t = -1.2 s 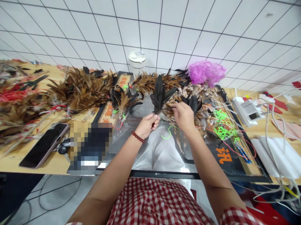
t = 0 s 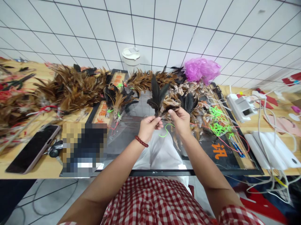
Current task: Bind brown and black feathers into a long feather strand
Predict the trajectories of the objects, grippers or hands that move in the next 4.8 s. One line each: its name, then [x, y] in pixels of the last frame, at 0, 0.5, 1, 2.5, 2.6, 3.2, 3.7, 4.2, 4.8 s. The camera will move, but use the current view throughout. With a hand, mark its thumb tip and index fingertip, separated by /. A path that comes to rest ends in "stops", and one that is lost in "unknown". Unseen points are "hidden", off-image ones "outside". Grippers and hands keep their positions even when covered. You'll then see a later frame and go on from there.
small bunch of loose black feathers: [158, 97] [154, 97] [138, 95] [168, 104] [165, 102] [157, 98] [149, 97] [147, 96] [145, 96]
left hand: [163, 117]/[160, 121] [161, 115]/[158, 119] [152, 110]/[150, 113] [169, 124]/[168, 127] [168, 123]/[167, 126] [166, 120]/[164, 126] [163, 117]/[161, 121] [162, 115]/[160, 119] [160, 115]/[159, 118]
right hand: [168, 111]/[169, 112] [166, 113]/[167, 116] [187, 112]/[187, 111] [174, 113]/[175, 115] [173, 113]/[173, 116] [169, 119]/[168, 121] [199, 125]/[200, 129] [210, 121]/[211, 121] [190, 114]/[190, 117]

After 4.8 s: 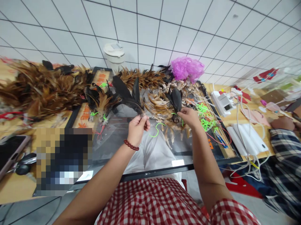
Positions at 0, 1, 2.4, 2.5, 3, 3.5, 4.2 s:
small bunch of loose black feathers: [131, 97] [136, 99] [132, 105] stops
large bundle of black feathers: [174, 100] [148, 96] [160, 99] [158, 98] [153, 100] [145, 101] [145, 92]
neon green string: hidden [151, 121] [149, 119] [149, 118] [150, 124] [152, 125] [145, 122]
left hand: [149, 115]/[149, 119] [151, 117]/[149, 120] [150, 120]/[149, 118] [155, 123]/[153, 120] [152, 120]/[151, 123] [155, 122]/[151, 124] [151, 118]/[146, 119]
right hand: [179, 113]/[180, 115] [151, 116]/[153, 115] [154, 118]/[156, 122] [153, 118]/[156, 121] [153, 117]/[153, 119] [154, 116]/[154, 118] [156, 115]/[155, 115]

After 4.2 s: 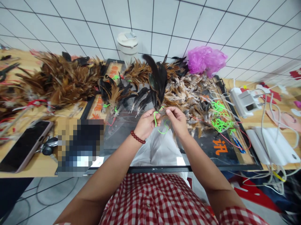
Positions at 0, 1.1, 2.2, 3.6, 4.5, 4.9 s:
large bundle of black feathers: [159, 84] [147, 82] [168, 93] [173, 90] [183, 109] [162, 113]
neon green string: [156, 117] [158, 112] [163, 121] [166, 116] [155, 147] [155, 147]
left hand: [162, 113]/[157, 114] [157, 110]/[152, 110] [167, 118]/[166, 120] [166, 116]/[161, 116] [162, 116]/[158, 116] [157, 109]/[158, 108]
right hand: [167, 111]/[166, 111] [181, 123]/[180, 121] [169, 114]/[168, 116] [169, 119]/[168, 119] [167, 118]/[159, 112] [162, 119]/[160, 118]

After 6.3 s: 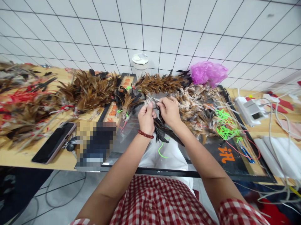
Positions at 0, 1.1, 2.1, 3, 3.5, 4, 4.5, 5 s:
large bundle of black feathers: [160, 128] [163, 128] [158, 108] [164, 113] [161, 113] [160, 123] [163, 126] [159, 128]
left hand: [153, 101]/[153, 106] [164, 101]/[162, 105] [166, 78]/[163, 83] [172, 82]/[171, 89] [170, 82]/[167, 90] [179, 94]/[173, 101] [178, 90]/[173, 98] [182, 93]/[173, 103]
right hand: [159, 103]/[158, 105] [165, 112]/[166, 118] [165, 87]/[164, 93] [167, 87]/[168, 96] [173, 88]/[172, 88] [190, 89]/[166, 86] [187, 89]/[167, 82] [181, 94]/[166, 93]

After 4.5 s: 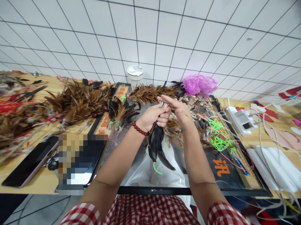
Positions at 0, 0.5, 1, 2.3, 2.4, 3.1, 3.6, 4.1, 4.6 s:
large bundle of black feathers: [157, 141] [152, 144] [154, 142] [147, 134] [147, 135] [153, 139] [157, 140] stops
neon green string: [155, 167] [155, 167] [155, 167] [161, 121] [159, 117] [169, 126] [170, 119] [172, 123] [174, 124]
left hand: [172, 104]/[166, 112] [175, 109]/[166, 117] [175, 106]/[169, 114] [163, 101]/[159, 108] [165, 103]/[161, 110] [176, 111]/[170, 118] [170, 105]/[167, 112] [174, 105]/[170, 115] [173, 104]/[170, 114]
right hand: [179, 107]/[160, 97] [174, 110]/[159, 107] [169, 101]/[168, 107] [169, 115]/[166, 116] [170, 112]/[167, 114] [173, 107]/[170, 108] [173, 105]/[174, 103] [173, 106]/[175, 108] [174, 105]/[175, 110]

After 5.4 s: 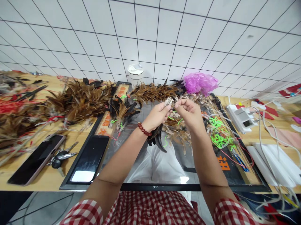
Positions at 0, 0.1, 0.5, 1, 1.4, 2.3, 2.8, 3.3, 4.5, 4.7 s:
large bundle of black feathers: [156, 134] [156, 134] [157, 134] [157, 134] [156, 134] [159, 134] [153, 137] [157, 135] [149, 121] [147, 121]
neon green string: [175, 119] [173, 119] [180, 123] [179, 124] [174, 119] [174, 115] [179, 116] [174, 116] [166, 98] [161, 96]
left hand: [174, 106]/[170, 111] [174, 108]/[171, 112] [175, 109]/[170, 114] [174, 106]/[171, 113] [175, 107]/[171, 114] [176, 104]/[171, 112] [175, 120]/[170, 125] [175, 116]/[173, 118] [170, 100]/[169, 109] [169, 101]/[167, 109]
right hand: [174, 105]/[176, 106] [173, 107]/[173, 106] [173, 106]/[173, 109] [174, 105]/[173, 108] [173, 106]/[173, 109] [179, 102]/[178, 103] [180, 110]/[179, 107] [178, 115]/[176, 116] [170, 113]/[169, 107] [170, 110]/[171, 112]

